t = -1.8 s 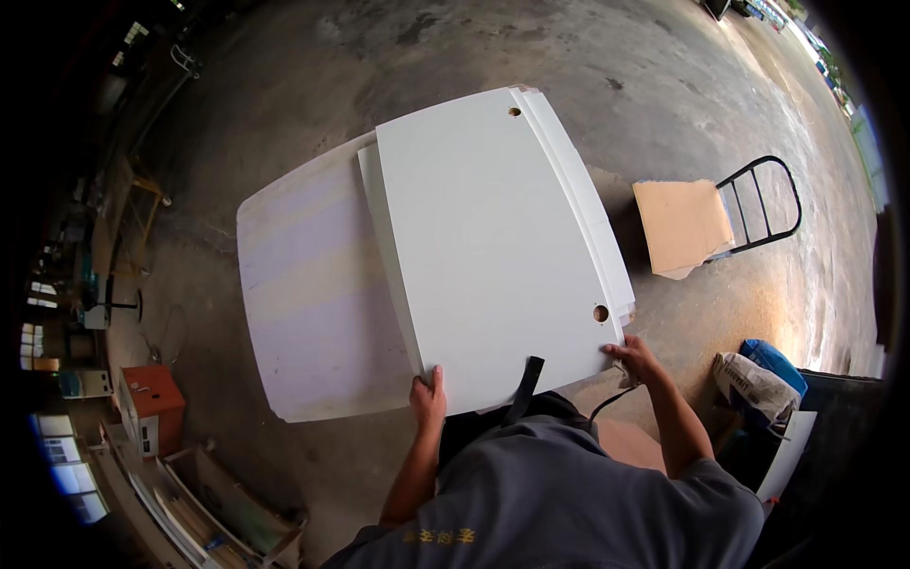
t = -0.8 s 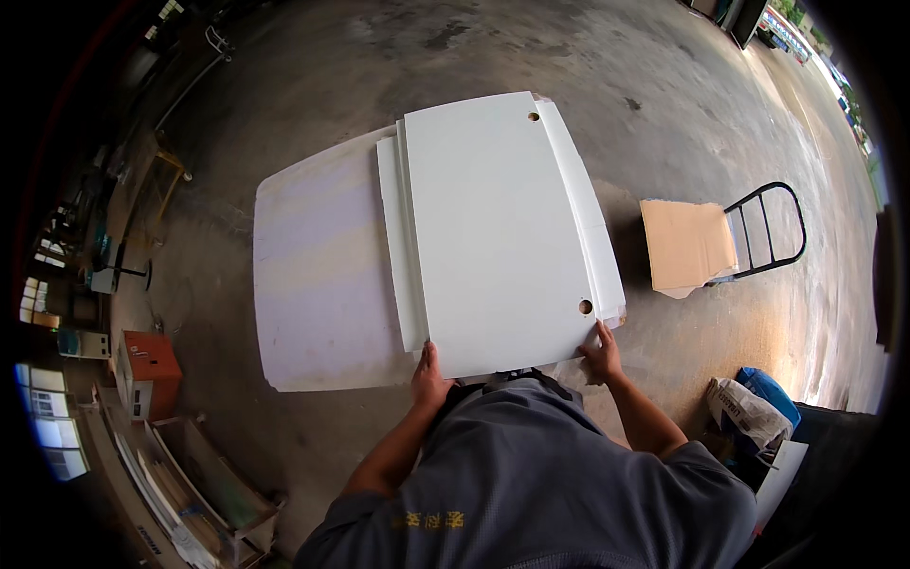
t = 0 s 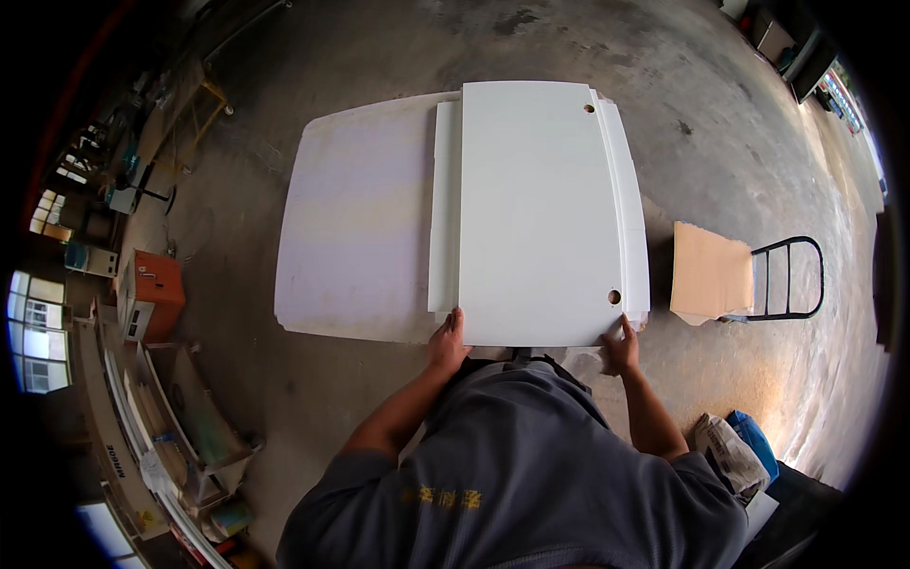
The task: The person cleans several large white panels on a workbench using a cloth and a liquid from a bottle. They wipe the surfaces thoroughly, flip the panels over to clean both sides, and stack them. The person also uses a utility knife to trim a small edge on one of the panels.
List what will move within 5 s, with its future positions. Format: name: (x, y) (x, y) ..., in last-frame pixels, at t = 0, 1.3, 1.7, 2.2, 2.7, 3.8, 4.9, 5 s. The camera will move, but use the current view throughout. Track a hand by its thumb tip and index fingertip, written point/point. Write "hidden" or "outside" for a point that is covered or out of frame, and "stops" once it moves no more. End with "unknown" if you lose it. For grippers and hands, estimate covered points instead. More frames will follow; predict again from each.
white panel with two hinge holes: (537, 211) (555, 232) stops
beige cloth: hidden (508, 417) (432, 521) outside outside outside outside outside
left hand: (470, 343)/(457, 307) (486, 405)/(495, 405) (430, 516)/(443, 519) outside outside outside outside outside
right hand: (603, 337)/(621, 313) (533, 407)/(541, 394) (422, 527)/(445, 511) outside outside outside outside outside

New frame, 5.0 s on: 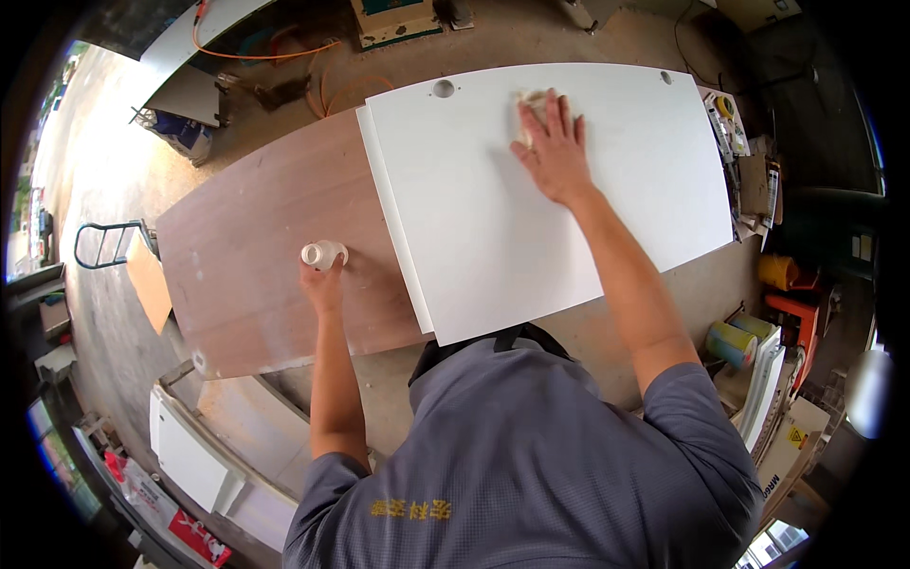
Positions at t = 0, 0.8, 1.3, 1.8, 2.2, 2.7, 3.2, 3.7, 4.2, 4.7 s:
beige cloth: (536, 114) (405, 225) (388, 144) (411, 240) (443, 331) (465, 302) (641, 182) (668, 214) (572, 268) (490, 289)
left hand: (339, 255)/(315, 243) (457, 330)/(420, 286) (459, 326)/(425, 284) (356, 252)/(346, 218) (456, 155)/(418, 141) (452, 143)/(419, 140) (447, 147)/(412, 135) (443, 156)/(411, 134) (447, 167)/(399, 136) (417, 172)/(381, 139)
right hand: (515, 144)/(526, 103) (411, 270)/(394, 207) (390, 188)/(382, 127) (435, 292)/(409, 238) (466, 369)/(434, 326) (475, 346)/(459, 296) (624, 196)/(649, 163) (653, 224)/(677, 199) (567, 307)/(575, 257) (493, 342)/(486, 285)

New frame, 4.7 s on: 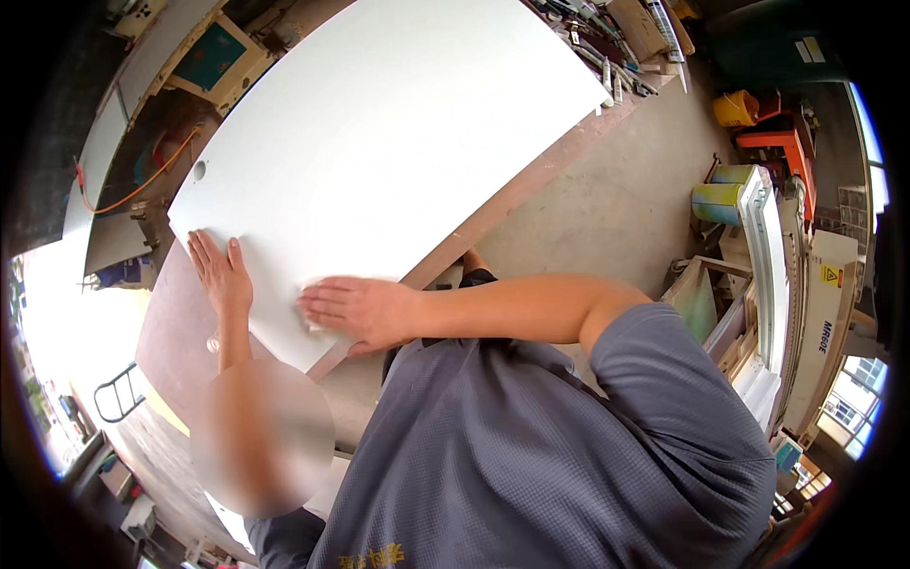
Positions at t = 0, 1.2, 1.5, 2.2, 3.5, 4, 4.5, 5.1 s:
beige cloth: (316, 309) (530, 101) (365, 160) (555, 53) outside outside (308, 38) (235, 109)
left hand: (230, 240)/(197, 232) (227, 246)/(192, 243) (228, 245)/(195, 239) (223, 256)/(191, 248) (231, 255)/(200, 243) (234, 261)/(202, 247) (235, 259)/(202, 242) (281, 296)/(244, 274)
right hand: (348, 354)/(308, 308) (490, 140)/(528, 93) (351, 246)/(335, 194) (515, 80)/(541, 48) outside (413, 18)/outside (298, 91)/(296, 50) (239, 161)/(227, 118)

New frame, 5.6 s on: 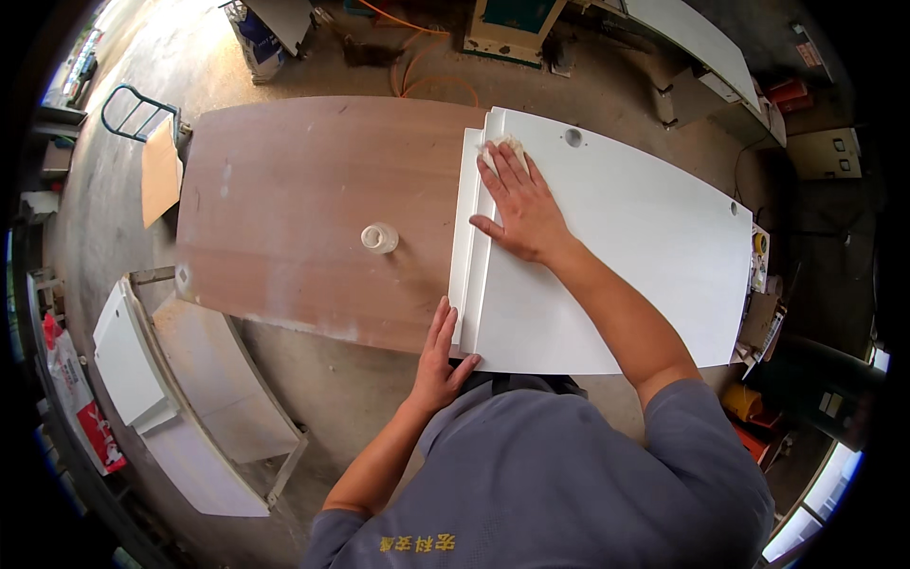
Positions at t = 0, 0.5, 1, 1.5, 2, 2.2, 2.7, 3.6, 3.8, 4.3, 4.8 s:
white panel with hinge holes and label: (619, 249) (619, 249) (619, 249) (629, 253) (750, 260) (710, 157) (619, 232) (615, 250) stops
beige cloth: (502, 156) (478, 261) (626, 335) (686, 377) (645, 403) (660, 400) (659, 337) (687, 322) (726, 344) (748, 208) (734, 309)
left hand: (476, 355)/(456, 307) (440, 327)/(426, 294) (597, 366)/(618, 319) (607, 351)/(649, 332) (801, 303)/(809, 267) (802, 88)/(767, 46) (687, 143)/(653, 125) (654, 163)/(648, 141) (648, 159)/(641, 137) (650, 161)/(644, 142) (646, 167)/(643, 148)
right hand: (472, 216)/(483, 158) (471, 328)/(461, 273) (614, 367)/(618, 339) (674, 374)/(690, 369) (639, 401)/(651, 395) (653, 407)/(666, 401) (632, 368)/(663, 336) (668, 335)/(696, 320) (697, 341)/(723, 335) (733, 204)/(749, 207) (716, 317)/(739, 304)

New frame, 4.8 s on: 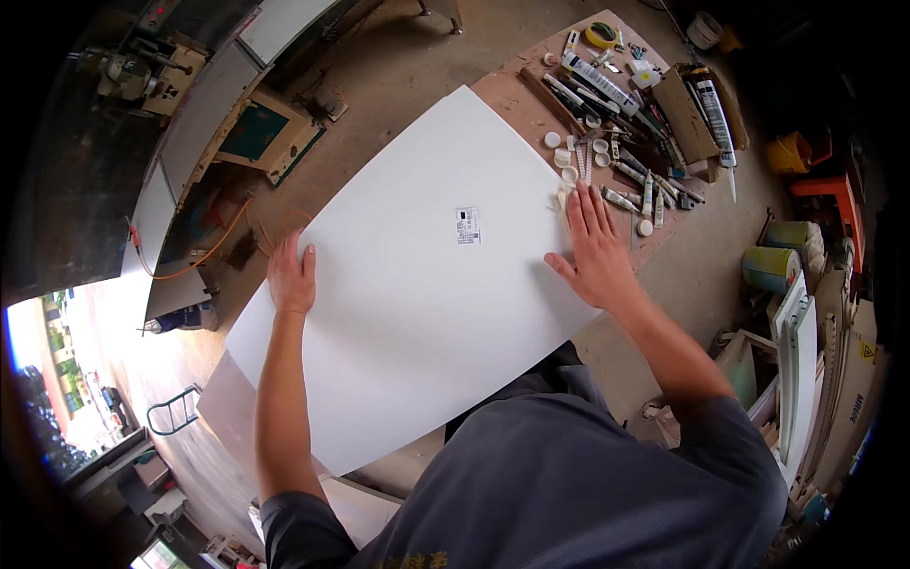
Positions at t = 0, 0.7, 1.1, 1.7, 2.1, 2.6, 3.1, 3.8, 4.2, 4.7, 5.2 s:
beige cloth: (573, 206) (466, 85) (266, 261) (219, 319) (238, 355) (311, 426) (322, 450) (323, 452) (545, 320) (302, 363) (516, 136)
left hand: (309, 244)/(299, 228) (314, 237)/(294, 217) (340, 450)/(313, 440) (345, 454)/(323, 441) (350, 453)/(327, 438) (310, 474)/(298, 461) (310, 473)/(303, 457) (309, 462)/(301, 446) (297, 452)/(286, 435) (307, 437)/(290, 426) (307, 435)/(291, 426)
right hand: (548, 251)/(577, 191) (435, 125)/(447, 81) (273, 304)/(258, 260) (243, 354)/(221, 321) (272, 385)/(244, 357) (351, 457)/(318, 434) (360, 470)/(324, 452) (366, 477)/(329, 460) (527, 350)/(538, 303) (328, 404)/(300, 377) (501, 174)/(507, 127)

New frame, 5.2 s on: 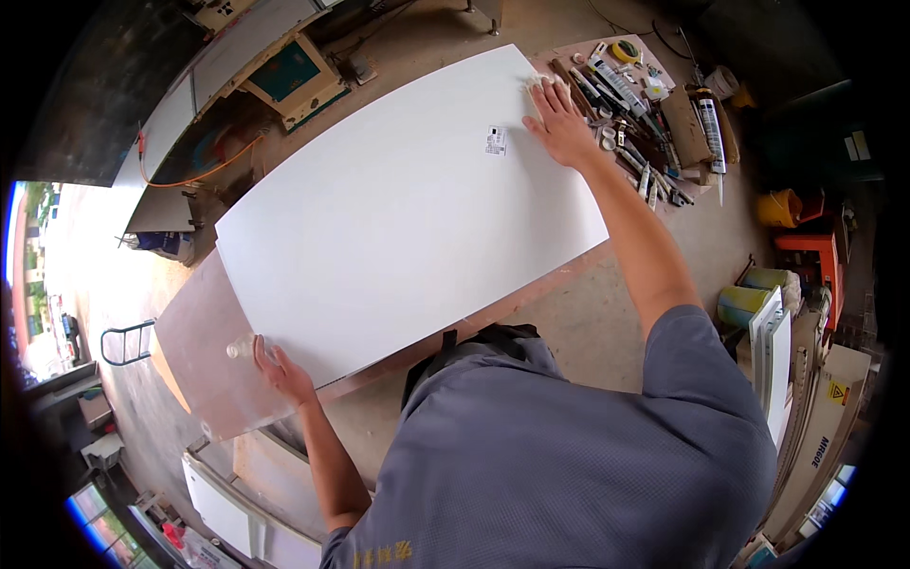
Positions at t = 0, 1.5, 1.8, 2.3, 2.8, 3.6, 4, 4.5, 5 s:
white panel with hinge holes and label: (412, 213) (268, 428) (297, 466) (262, 426) (225, 384) (219, 388) (218, 386) (215, 379) (215, 379)
white panel with two hinge holes: hidden (316, 264) (316, 264) (316, 264) (316, 264) (316, 264) (316, 264) (339, 259) (314, 256)
beige cloth: (543, 92) (231, 334) (253, 373) (203, 365) (247, 333) (241, 327) (254, 330) (231, 227) (225, 231)
left hand: (274, 348)/(259, 337) (326, 528)/(338, 518) (364, 552)/(379, 544) (322, 512)/(333, 502) (285, 452)/(295, 440) (284, 453)/(294, 441) (283, 454)/(294, 442) (305, 409)/(312, 403) (298, 363)/(303, 357)
right hand: (525, 120)/(536, 86) (228, 349)/(241, 333) (251, 385)/(263, 375) (207, 368)/(193, 352) (250, 337)/(247, 326) (244, 330)/(242, 319) (269, 344)/(245, 324) (237, 248)/(226, 210) (232, 263)/(223, 223)

